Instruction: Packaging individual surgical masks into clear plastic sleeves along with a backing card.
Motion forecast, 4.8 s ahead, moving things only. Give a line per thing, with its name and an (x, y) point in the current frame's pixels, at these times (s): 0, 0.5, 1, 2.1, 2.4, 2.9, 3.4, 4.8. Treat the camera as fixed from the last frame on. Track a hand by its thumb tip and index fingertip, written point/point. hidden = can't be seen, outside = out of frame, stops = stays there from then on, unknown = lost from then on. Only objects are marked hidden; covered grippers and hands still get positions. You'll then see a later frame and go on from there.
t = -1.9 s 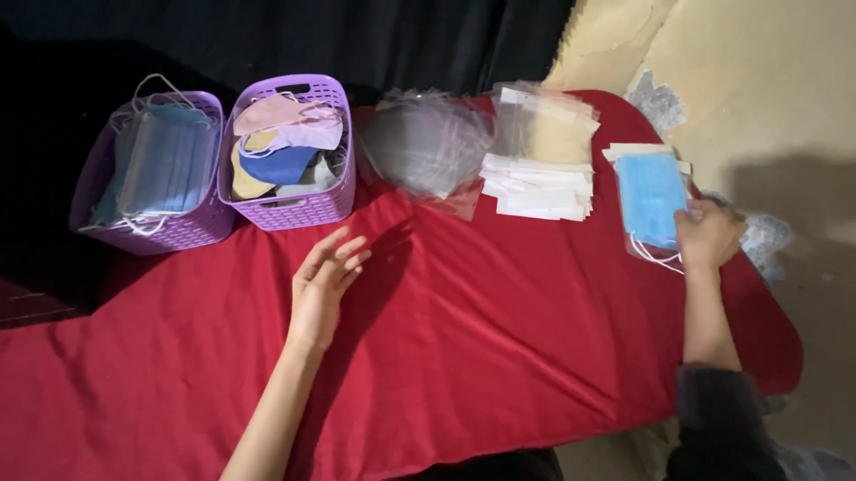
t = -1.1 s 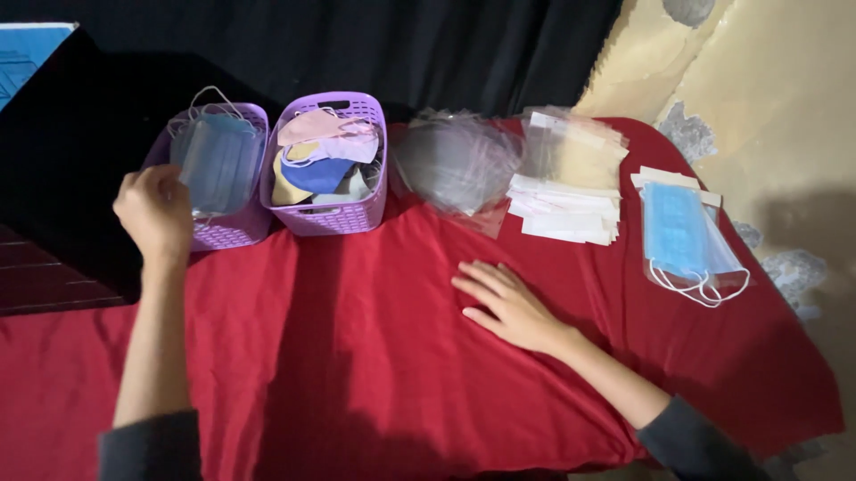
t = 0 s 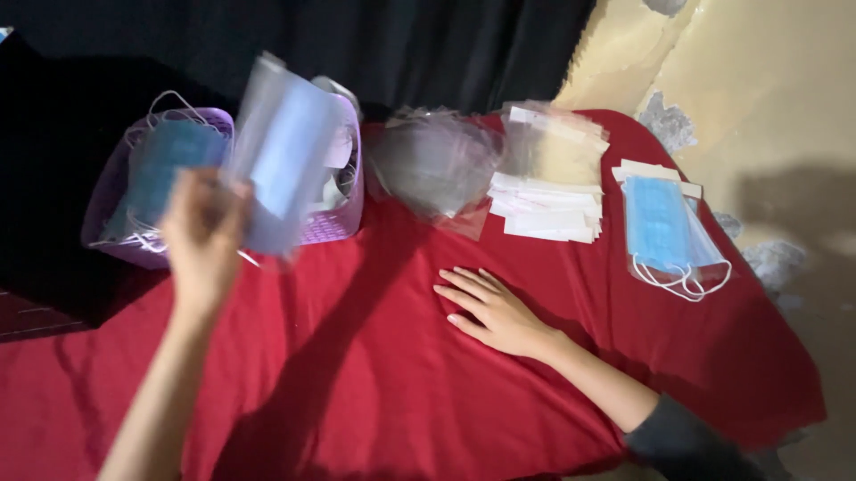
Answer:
pale blue surgical mask: (284, 158) (408, 294) (397, 290) stops
clear sleeve with white header: hidden hidden hidden (382, 320) (383, 364) (391, 386) (397, 379) (403, 365)
left hand: (242, 186)/(228, 177) (368, 287)/(368, 275) (354, 284)/(361, 276) (350, 262)/(364, 254) (386, 299)/(393, 305) (418, 339)/(423, 346) (417, 340)/(416, 349) (412, 354)/(418, 344)
right hand: (451, 318)/(436, 291) (513, 245)/(506, 236) (562, 191)/(569, 174) (409, 373)/(406, 347) (450, 294)/(442, 261) (432, 332)/(419, 300) (448, 305)/(440, 296) (456, 290)/(454, 289)

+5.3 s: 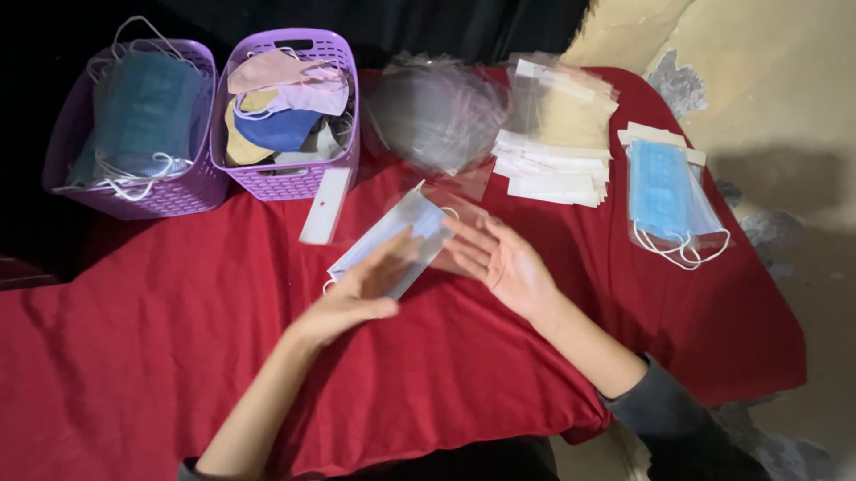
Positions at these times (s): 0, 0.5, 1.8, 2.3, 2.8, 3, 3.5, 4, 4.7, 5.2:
pale blue surgical mask: (393, 246) (393, 246) (397, 285) (400, 297) (419, 301) (427, 285) (443, 226) (438, 252) (431, 254) (410, 241)
clear sleeve with white header: (395, 224) (345, 240) (317, 222) (317, 222) (312, 217) (311, 218) (317, 218) (337, 228) (364, 239) (369, 237)
left hand: (403, 310)/(410, 224) (332, 220)/(347, 200) (289, 212)/(303, 189) (290, 210)/(302, 188) (280, 208)/(294, 186) (276, 207)/(291, 186) (285, 212)/(299, 191) (312, 217)/(329, 191) (357, 244)/(323, 184) (377, 251)/(334, 190)
right hand: (485, 216)/(477, 224) (463, 236)/(456, 221) (437, 277)/(454, 284) (431, 285)/(428, 258) (445, 277)/(437, 270) (458, 249)/(447, 248) (485, 221)/(482, 210) (472, 239)/(465, 231) stops

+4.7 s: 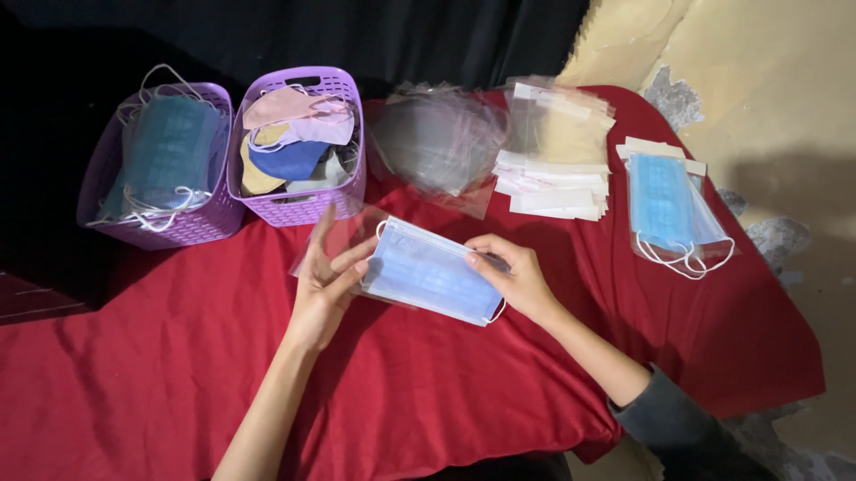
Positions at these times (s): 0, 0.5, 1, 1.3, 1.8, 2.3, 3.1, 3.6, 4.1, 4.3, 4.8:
pale blue surgical mask: (433, 271) (412, 259) (392, 253) (391, 254) (394, 258) (381, 256) (377, 259) (595, 115) (656, 192) stops
clear sleeve with white header: (368, 259) (374, 257) (369, 250) (359, 249) (371, 252) (360, 247) (358, 250) (592, 98) (654, 184) stops
left hand: (361, 264)/(328, 209) (380, 270)/(339, 214) (396, 275)/(389, 256) (401, 280)/(393, 264) (409, 286)/(404, 273) (441, 309)/(442, 295) (406, 284)/(395, 265) (396, 273)/(402, 253) (395, 272)/(404, 250) (515, 279)/(500, 245) (572, 315)/(551, 306)
right hand: (470, 257)/(464, 246) (472, 254)/(468, 247) (468, 255)/(461, 253) (457, 267)/(454, 265) (460, 266)/(461, 264) (451, 278)/(451, 276) (458, 262)/(456, 238) (634, 168)/(637, 160) (688, 194)/(726, 179) (610, 144)/(645, 127) (490, 165)/(502, 127)

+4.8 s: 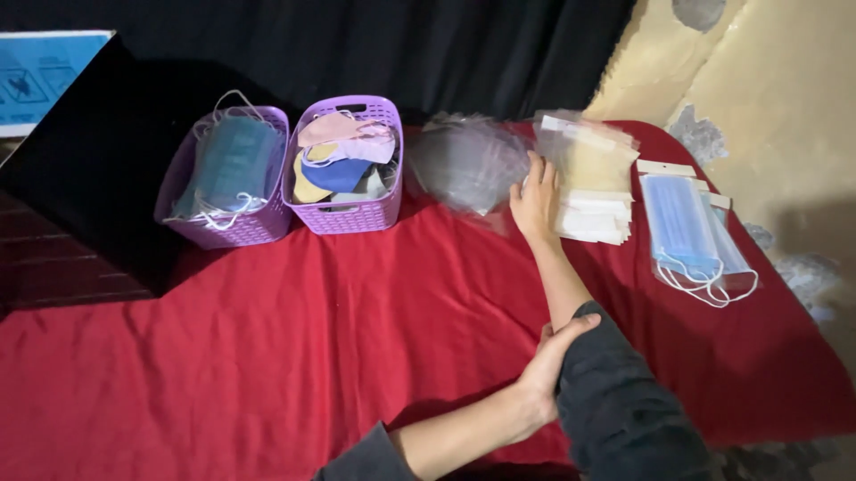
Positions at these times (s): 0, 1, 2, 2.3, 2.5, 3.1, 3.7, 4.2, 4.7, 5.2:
bright blue surgical mask: (234, 160) (234, 160) (246, 151) (247, 139) (282, 86) (473, 244) (464, 236) stops
clear sleeve with white header: hidden hidden hidden hidden hidden (586, 170) (467, 230) (472, 230) (457, 219) (458, 239)
left hand: (591, 318)/(571, 316) (512, 323)/(490, 285) (208, 176)/(211, 169) (201, 147)/(193, 144) (269, 124)/(263, 110) (423, 252)/(427, 246) (379, 220)/(443, 240) (412, 240)/(441, 235) (440, 235)/(437, 230) (454, 255)/(467, 230)
right hand: (518, 185)/(530, 151) (532, 183)/(535, 156) (576, 193)/(576, 171) (566, 194)/(577, 172) (566, 197)/(573, 185) (580, 168)/(579, 163) (475, 239)/(473, 257) (505, 233)/(510, 244) (497, 214)/(489, 193) (465, 223)/(464, 215)

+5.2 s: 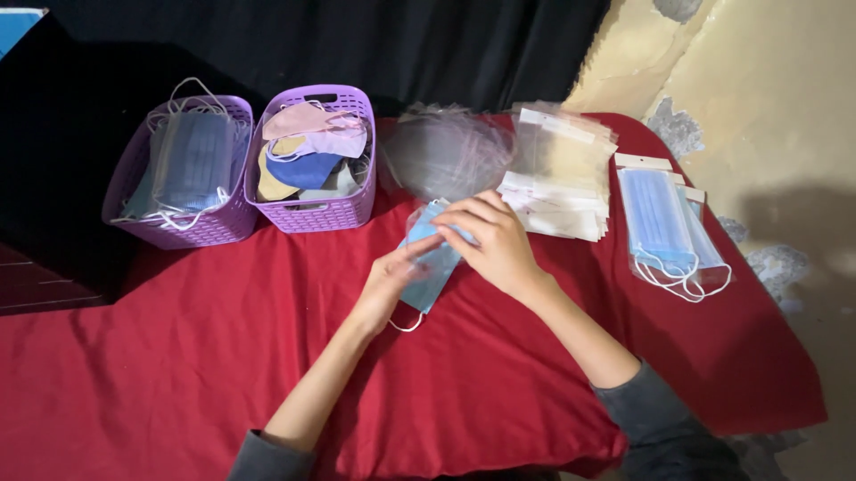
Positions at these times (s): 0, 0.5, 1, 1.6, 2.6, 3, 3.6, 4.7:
bright blue surgical mask: (429, 265) (429, 265) (429, 265) (446, 255) (464, 278) (482, 246) (481, 294) (479, 267)
clear sleeve with white header: (431, 247) (413, 255) (327, 208) (282, 184) (298, 193) (297, 192) (292, 196) (339, 212)
left hand: (427, 264)/(441, 236) (392, 243)/(397, 208) (323, 206)/(300, 171) (264, 195)/(226, 168) (274, 199)/(242, 175) (273, 201)/(244, 176) (274, 202)/(246, 180) (336, 213)/(320, 181)
right hand: (438, 230)/(437, 222) (413, 264)/(400, 262) (453, 228)/(461, 213) (494, 259)/(490, 235) (489, 269)/(485, 240) (517, 245)/(517, 239) (515, 281)/(515, 286) (502, 238)/(496, 226)

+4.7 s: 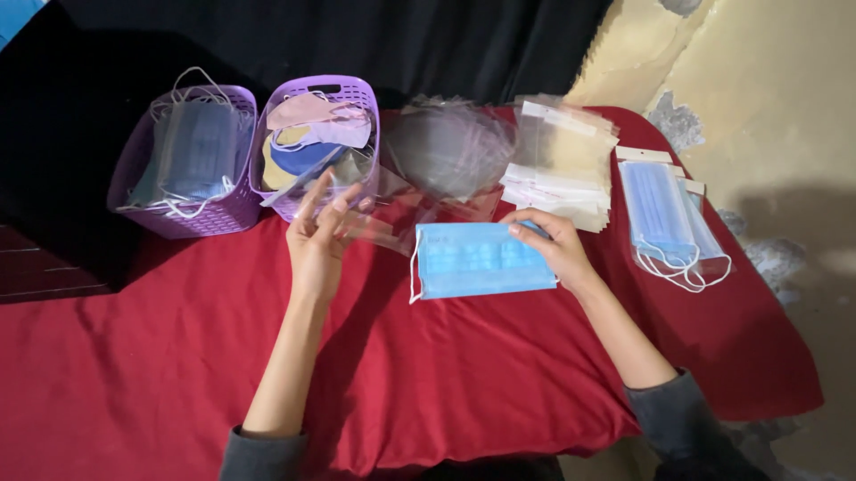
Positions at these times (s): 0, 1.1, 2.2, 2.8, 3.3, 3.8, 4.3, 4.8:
bright blue surgical mask: (484, 258) (485, 224) (457, 246) (430, 232) (417, 226) (424, 228) (423, 228) (495, 187)
clear sleeve with white header: (345, 202) (349, 204) (362, 214) (375, 214) (390, 211) (407, 217) (405, 219) (482, 168)
left hand: (343, 203)/(326, 171) (356, 208)/(335, 174) (371, 214)/(355, 177) (405, 231)/(364, 191) (434, 254)/(416, 228) (448, 267)/(432, 237) (421, 244)/(433, 245) (444, 255)/(453, 240)
right hand: (506, 229)/(500, 217) (526, 213)/(524, 201) (496, 237)/(494, 227) (494, 237)/(492, 231) (486, 245)/(483, 242) (477, 257)/(476, 254) (489, 244)/(483, 243) (543, 209)/(546, 198)

